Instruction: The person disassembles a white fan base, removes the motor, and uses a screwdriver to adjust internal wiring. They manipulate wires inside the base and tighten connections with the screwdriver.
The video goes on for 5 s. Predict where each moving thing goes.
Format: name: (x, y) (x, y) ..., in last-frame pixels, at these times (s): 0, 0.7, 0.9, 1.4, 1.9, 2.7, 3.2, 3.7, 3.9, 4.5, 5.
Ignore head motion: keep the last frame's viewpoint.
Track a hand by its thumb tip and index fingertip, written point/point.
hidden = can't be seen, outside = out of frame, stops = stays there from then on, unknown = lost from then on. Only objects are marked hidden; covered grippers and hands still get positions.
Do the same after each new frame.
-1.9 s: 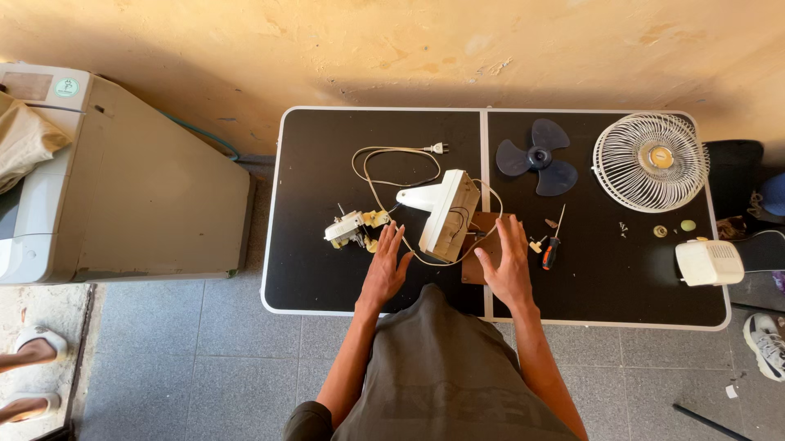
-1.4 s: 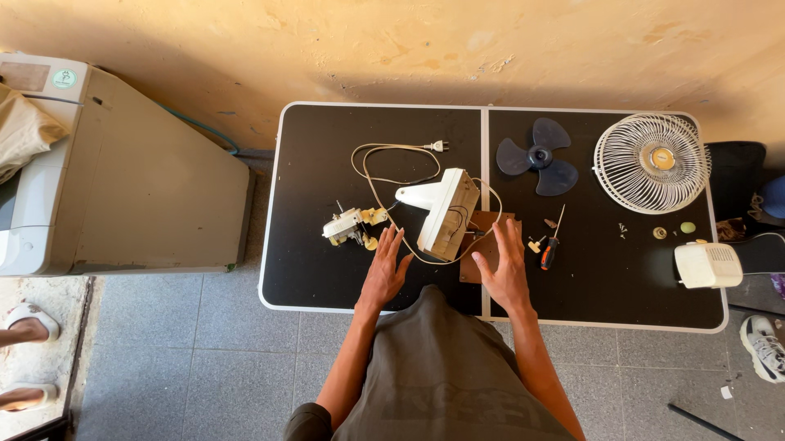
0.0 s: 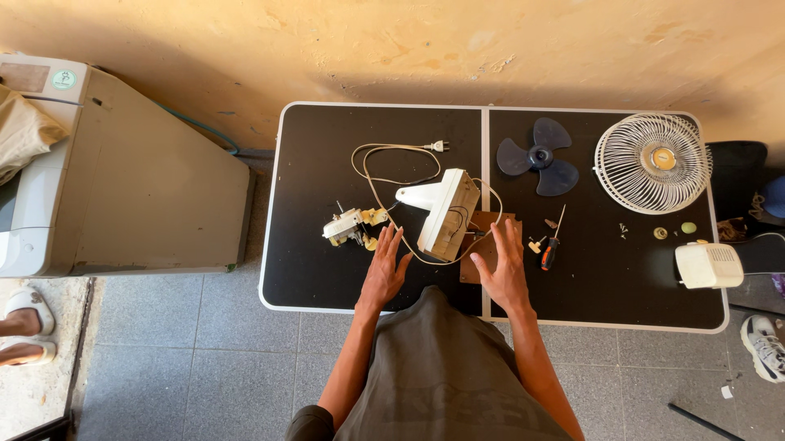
white fan base with neck: (444, 211) (444, 211) (444, 211) (444, 211) (444, 211) (444, 211) (444, 211) (451, 209) (451, 208) (460, 214) (458, 213)
left hand: (410, 256)/(400, 228) (411, 256)/(402, 228) (411, 256)/(403, 229) (411, 256)/(404, 228) (411, 257)/(403, 230) (411, 259)/(403, 233) (381, 244)/(366, 219) (378, 220)/(371, 198) (374, 221)/(375, 216) (383, 218)/(373, 221) (382, 221)/(375, 222)
right hand: (472, 255)/(494, 223) (471, 255)/(493, 222) (471, 255)/(492, 222) (468, 255)/(489, 222) (470, 254)/(491, 222) (468, 255)/(488, 223) (434, 230)/(444, 197) (410, 210)/(417, 184) (419, 210)/(421, 176) (423, 220)/(419, 198) (423, 218)/(412, 201)

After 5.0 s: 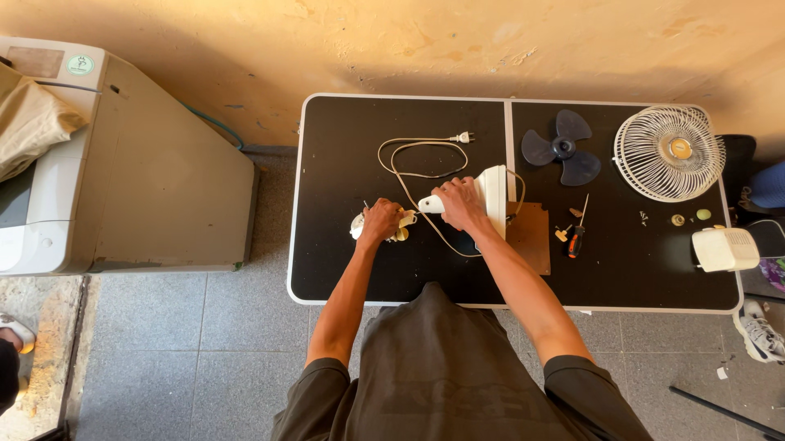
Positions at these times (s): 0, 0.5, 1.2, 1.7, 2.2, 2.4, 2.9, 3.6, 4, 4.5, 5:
white fan base with neck: (483, 203) (483, 202) (484, 179) (486, 177) (485, 178) (485, 175) (482, 179) (485, 192) (487, 196) (496, 204) (474, 230)
fan motor with white front housing: (375, 224) (383, 226) (399, 229) (398, 227) (399, 228) (399, 227) (399, 229) (400, 228) (394, 225) (381, 189) (413, 160)
left hand: (408, 212)/(400, 213) (412, 211)/(406, 211) (418, 210)/(415, 202) (417, 207)/(413, 200) (418, 208)/(415, 203) (418, 209)/(415, 202) (420, 211)/(418, 203) (416, 211)/(410, 200) (404, 245)/(376, 219) (394, 205)/(350, 169) (415, 200)/(374, 140)
right hand: (448, 209)/(437, 192) (446, 206)/(431, 194) (449, 189)/(435, 188) (450, 190)/(433, 185) (449, 187)/(433, 186) (445, 186)/(434, 190) (441, 190)/(434, 196) (450, 203)/(438, 198) (452, 204)/(438, 199) (451, 201)/(441, 180) (443, 207)/(452, 179)

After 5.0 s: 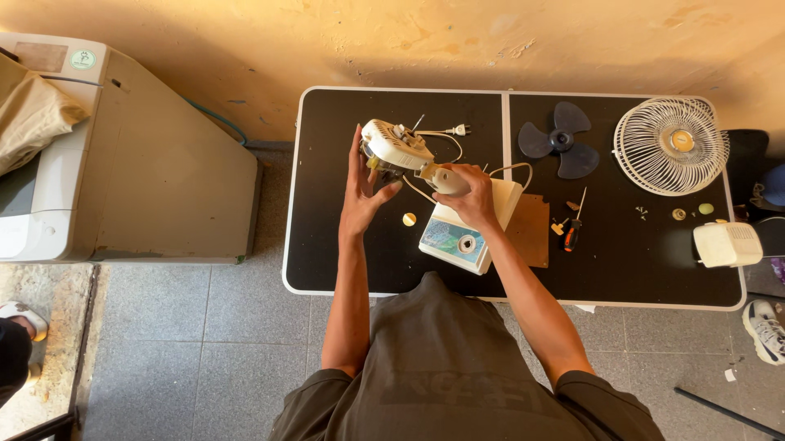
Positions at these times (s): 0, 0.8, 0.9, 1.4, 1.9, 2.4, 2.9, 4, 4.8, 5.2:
white fan base with neck: (466, 220) (482, 228) (482, 230) (485, 236) (481, 240) (493, 235) (489, 245) (483, 259) stops
fan motor with white front housing: (395, 147) (410, 146) (416, 142) (420, 139) (415, 138) (393, 134) (418, 143) (443, 159) (460, 168) (465, 170)
left hand: (400, 188)/(359, 128) (393, 168)/(394, 148) (401, 165)/(399, 143) (405, 156)/(401, 136) (399, 152)/(400, 135) (362, 162)/(391, 121) (375, 154)/(423, 125) (409, 159)/(436, 150) (433, 164)/(453, 163) (444, 163)/(458, 167)
right hand: (434, 198)/(443, 170) (447, 203)/(458, 178) (451, 204)/(462, 177) (450, 211)/(460, 172) (448, 213)/(458, 176) (463, 217)/(461, 178) (468, 229)/(452, 199) (467, 234)/(441, 221) (464, 236)/(442, 226) (465, 237)/(445, 226)

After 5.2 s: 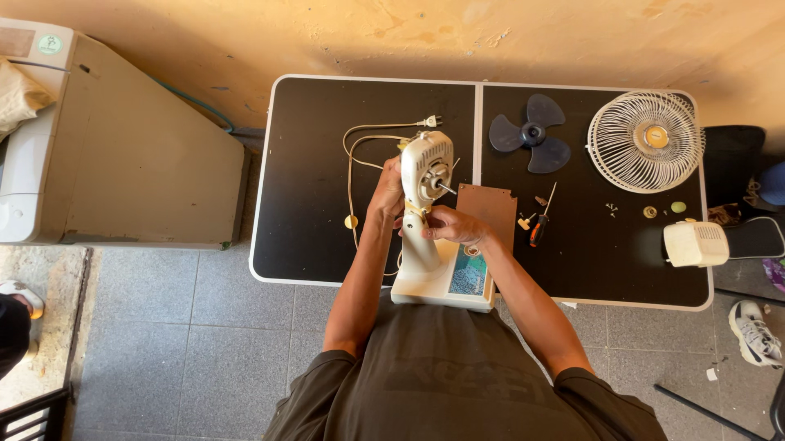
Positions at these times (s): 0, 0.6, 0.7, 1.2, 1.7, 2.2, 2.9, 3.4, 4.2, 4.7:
white fan base with neck: (439, 263) (445, 266) (444, 268) (444, 267) (446, 270) (445, 270) (447, 269) (460, 253) (453, 261) (464, 258)
fan motor with white front housing: (427, 168) (445, 178) (451, 185) (459, 188) (445, 172) (431, 169) (449, 171) (452, 160) (415, 168) (420, 166)
left hand: (403, 161)/(422, 164) (423, 170)/(440, 168) (434, 174)/(445, 169) (446, 178)/(450, 169) (422, 161)/(440, 166) (404, 164)/(427, 168) (424, 163)/(442, 164) (415, 156)/(431, 143) (391, 166)/(424, 151) (395, 166)/(431, 159)
right hand: (421, 237)/(405, 225) (425, 238)/(411, 224) (428, 240)/(413, 227) (425, 240)/(418, 225) (426, 236)/(418, 228) (422, 235)/(414, 228) (423, 232)/(424, 230) (431, 205)/(437, 193) (441, 222)/(444, 196) (531, 230)/(530, 215)

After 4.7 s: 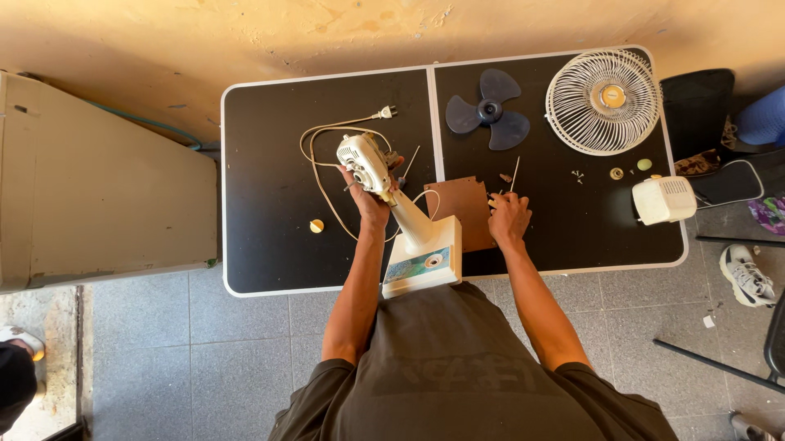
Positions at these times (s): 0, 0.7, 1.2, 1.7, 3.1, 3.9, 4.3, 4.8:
fan motor with white front housing: (365, 164) (361, 169) (361, 170) (364, 169) (380, 165) (385, 163) (389, 162) (397, 162)
small cream wing bolt: (493, 202) (419, 193) (405, 196) (408, 195) (412, 199) (414, 198) stops
left hand: (340, 168)/(377, 155) (335, 176)/(370, 160) (334, 174)/(371, 160) (337, 172)/(376, 162) (358, 169)/(394, 158) (363, 163)/(394, 158) (370, 164)/(395, 161) (379, 166)/(401, 164)
right hand: (495, 211)/(492, 196) (427, 192)/(420, 184) (413, 192)/(406, 187) (414, 195)/(411, 193) (414, 186)/(412, 191) (415, 194)/(414, 203) (419, 201)/(416, 191) (428, 192)/(424, 188)

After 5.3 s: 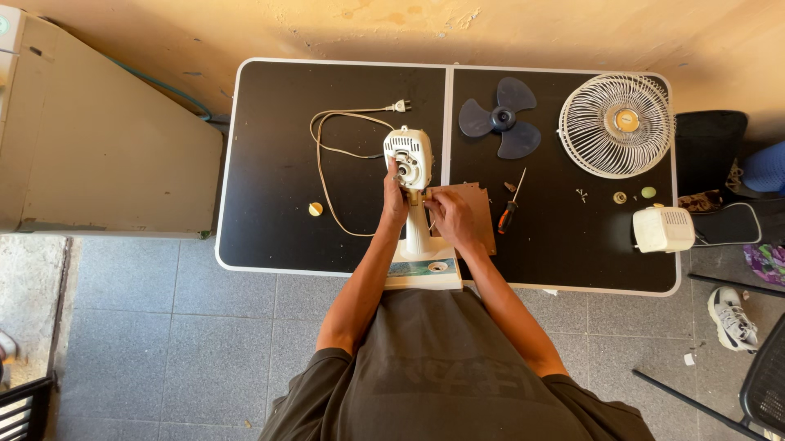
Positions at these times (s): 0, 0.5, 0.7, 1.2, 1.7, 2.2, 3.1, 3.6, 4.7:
white fan base with neck: (422, 254) (427, 258) (430, 259) (436, 258) (441, 258) (442, 257) (437, 257) (438, 261) (396, 227)
fan motor with white front housing: (408, 159) (411, 162) (414, 163) (420, 167) (430, 170) (432, 170) (425, 169) (421, 170) (344, 186)
small cream wing bolt: (428, 195) (430, 197) (434, 200) (441, 205) hidden hidden hidden hidden hidden
left hand: (391, 160)/(411, 162) (393, 163)/(415, 163) (397, 166)/(415, 165) (400, 171)/(420, 168) (407, 173)/(425, 169) (411, 172)/(429, 170) (402, 173)/(422, 168) (400, 174)/(420, 172) (333, 196)/(375, 171)
right hand: (427, 199)/(431, 197) (436, 192)/(436, 198) (437, 187)/(436, 205) (442, 205)/(444, 205) (449, 194)/(455, 204) (445, 205)/(446, 210) (445, 206)/(449, 197) (437, 197)/(438, 198) (403, 156)/(414, 177)

